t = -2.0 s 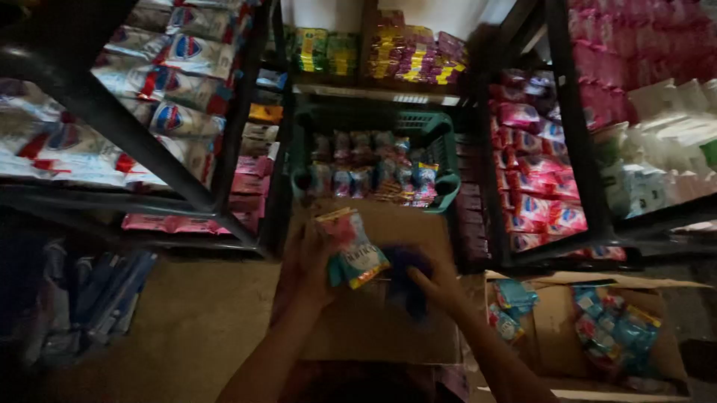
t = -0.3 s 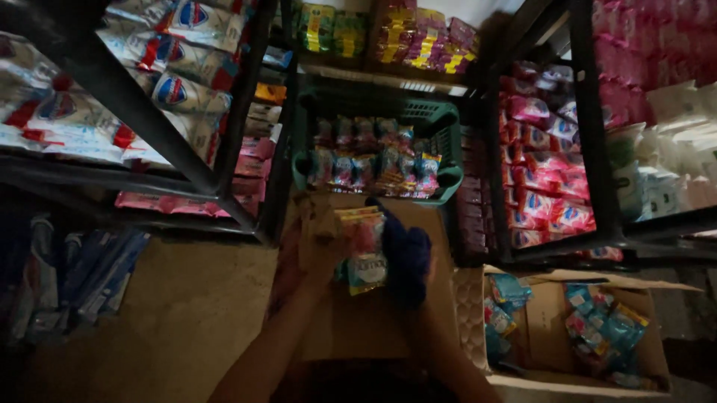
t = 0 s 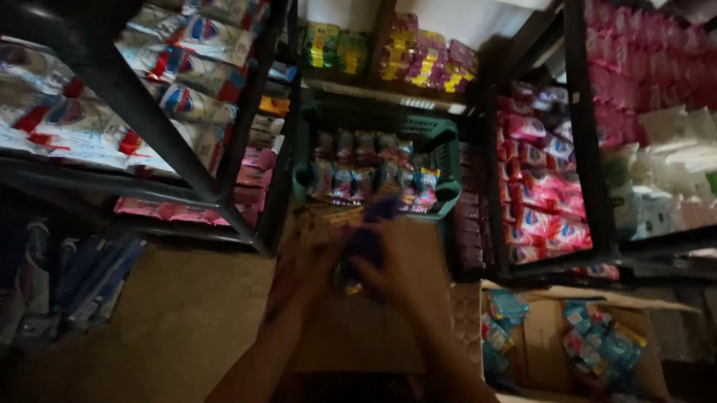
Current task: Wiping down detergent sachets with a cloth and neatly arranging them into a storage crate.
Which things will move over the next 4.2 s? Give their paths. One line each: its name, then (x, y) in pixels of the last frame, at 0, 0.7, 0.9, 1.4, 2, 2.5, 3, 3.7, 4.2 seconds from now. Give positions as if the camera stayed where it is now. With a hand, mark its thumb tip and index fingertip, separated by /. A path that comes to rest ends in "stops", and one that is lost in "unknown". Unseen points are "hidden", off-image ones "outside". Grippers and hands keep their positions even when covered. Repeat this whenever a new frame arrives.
dark blue cloth: (369, 241) (368, 251) (368, 250) (365, 249) (376, 251) (377, 316) (375, 307) stops
left hand: (327, 234)/(342, 239) (348, 241)/(348, 240) (346, 247)/(351, 247) (333, 230)/(341, 239) (338, 224)/(347, 237) (304, 223)/(321, 223) (353, 231)/(353, 226) (354, 241)/(348, 242) (354, 239)/(344, 240)
right hand: (358, 257)/(368, 230) (358, 245)/(370, 236) (373, 230)/(379, 230) (377, 231)/(384, 223) (382, 238)/(388, 230) (397, 265)/(396, 251) (355, 274)/(372, 237) (364, 267)/(376, 239) (350, 265)/(353, 253)

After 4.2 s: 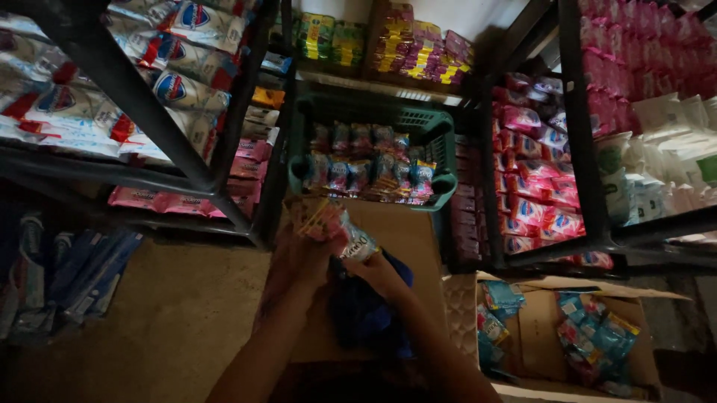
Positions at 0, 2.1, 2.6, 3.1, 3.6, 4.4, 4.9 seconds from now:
bunch of blue and pink Downy sachets: (339, 234) (359, 233) (364, 241) (346, 247) (347, 247) (328, 226) (322, 223)
dark blue cloth: (367, 307) (367, 307) (367, 307) (367, 307) (367, 307) (367, 307) (380, 253)
left hand: (348, 237)/(338, 238) (330, 233)/(325, 223) (353, 248)/(338, 229) (332, 234)/(309, 209) (330, 234)/(316, 229) (310, 226)/(332, 217) (296, 235)/(309, 215)
right hand: (344, 264)/(347, 252) (403, 235)/(386, 232) (391, 234)/(388, 223) (363, 226)/(362, 231) (375, 226)/(375, 225) (404, 210)/(393, 201) (402, 260)/(406, 232)

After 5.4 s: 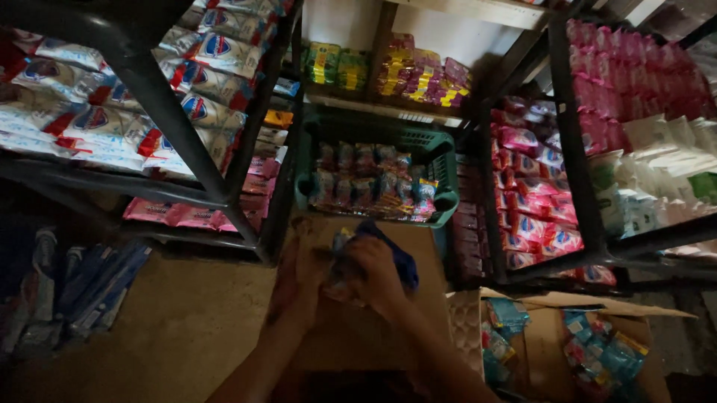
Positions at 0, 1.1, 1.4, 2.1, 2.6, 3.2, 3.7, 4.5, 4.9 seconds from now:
bunch of blue and pink Downy sachets: (341, 269) (346, 252) (348, 275) (348, 249) (354, 269) (358, 277) (364, 273) (362, 281) (357, 295)
dark blue cloth: (383, 253) (389, 244) (375, 248) (387, 248) (383, 251) (383, 251) (398, 250) (418, 255) (437, 276)
left hand: (321, 249)/(323, 240) (342, 279)/(332, 274) (336, 266)/(328, 265) (336, 259)/(339, 271) (331, 281)/(342, 265) (341, 289)/(322, 260) (352, 313)/(362, 267) (356, 307)/(349, 271) (365, 311)/(344, 262)
right hand: (347, 272)/(346, 249) (347, 262)/(353, 246) (346, 246)/(355, 236) (334, 269)/(346, 261) (377, 234)/(381, 229) (361, 230)/(368, 228) (421, 224)/(410, 218) (363, 248)/(376, 246) (365, 251)/(371, 241)

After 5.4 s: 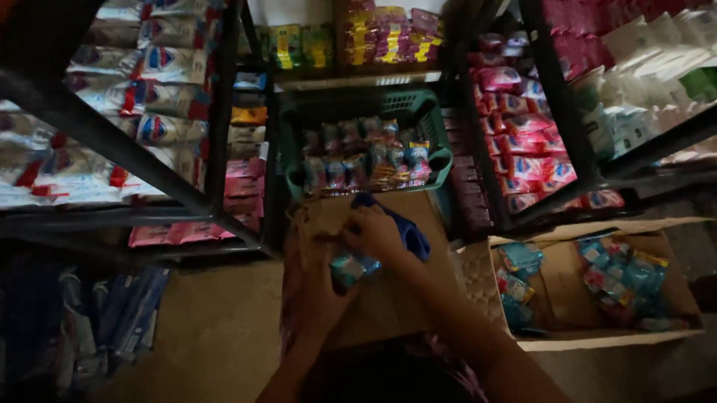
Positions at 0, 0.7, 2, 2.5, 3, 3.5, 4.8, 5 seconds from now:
dark blue cloth: (392, 226) (374, 229) (391, 228) (388, 220) (391, 228) (379, 234) (380, 242) (381, 224)
left hand: (359, 286)/(331, 249) (336, 285)/(327, 267) (360, 285)/(325, 241) (344, 275)/(333, 247) (354, 281)/(309, 236) (327, 278)/(314, 238) (363, 279)/(352, 246) (354, 315)/(352, 287)
right hand: (344, 234)/(352, 229) (321, 263)/(334, 254) (372, 223)/(376, 221) (385, 266)/(364, 236) (382, 277)/(353, 232) (322, 279)/(327, 259) (371, 227)/(368, 217) (344, 259)/(346, 243)

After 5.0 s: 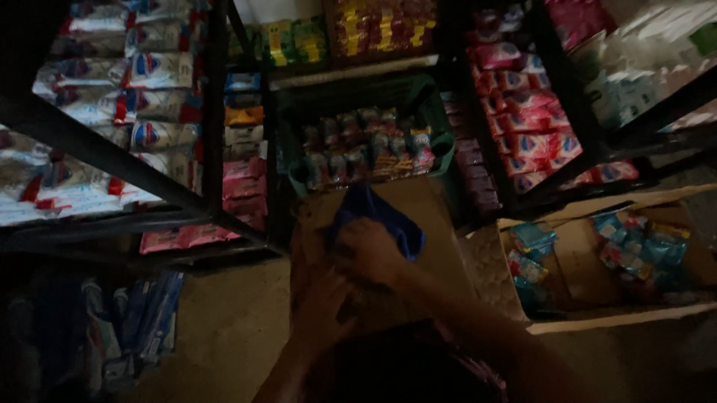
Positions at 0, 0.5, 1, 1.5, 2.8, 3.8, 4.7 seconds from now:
bunch of blue and pink Downy sachets: (350, 259) (354, 268) (347, 292) (357, 270) (347, 284) (304, 284) (328, 270)
dark blue cloth: (375, 222) (381, 240) (373, 228) (381, 238) (399, 243) (386, 254) (386, 254)
left hand: (356, 314)/(353, 287) (356, 301)/(340, 271) (357, 304)/(352, 276) (352, 307)/(334, 277) (329, 317)/(314, 270) (316, 292)/(248, 278) (347, 287)/(326, 255)
right hand: (342, 260)/(343, 244) (351, 235)/(357, 224) (341, 249)/(349, 243) (371, 218)/(377, 217) (379, 254)/(352, 219) (346, 301)/(330, 265) (347, 291)/(339, 262)

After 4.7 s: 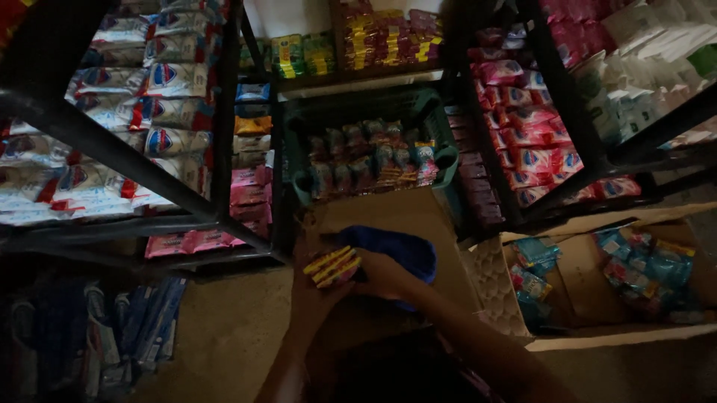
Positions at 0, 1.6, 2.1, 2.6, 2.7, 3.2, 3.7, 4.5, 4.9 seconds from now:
dark blue cloth: (392, 253) (354, 229) (344, 232) (349, 235) (352, 235) stops
left hand: (351, 285)/(332, 252) (328, 258)/(316, 231) (346, 266)/(302, 220) (331, 262)/(308, 219) (340, 264)/(307, 221) (325, 249)/(311, 220) (341, 259)/(310, 220) (319, 249)/(310, 224) (340, 255)/(324, 219)
right hand: (351, 289)/(344, 261) (359, 248)/(350, 239) (345, 261)/(351, 247) (336, 263)/(342, 256) (337, 269)/(339, 258) (342, 281)/(331, 266) (367, 275)/(349, 265) (370, 263)/(351, 256) (376, 278)/(350, 260)

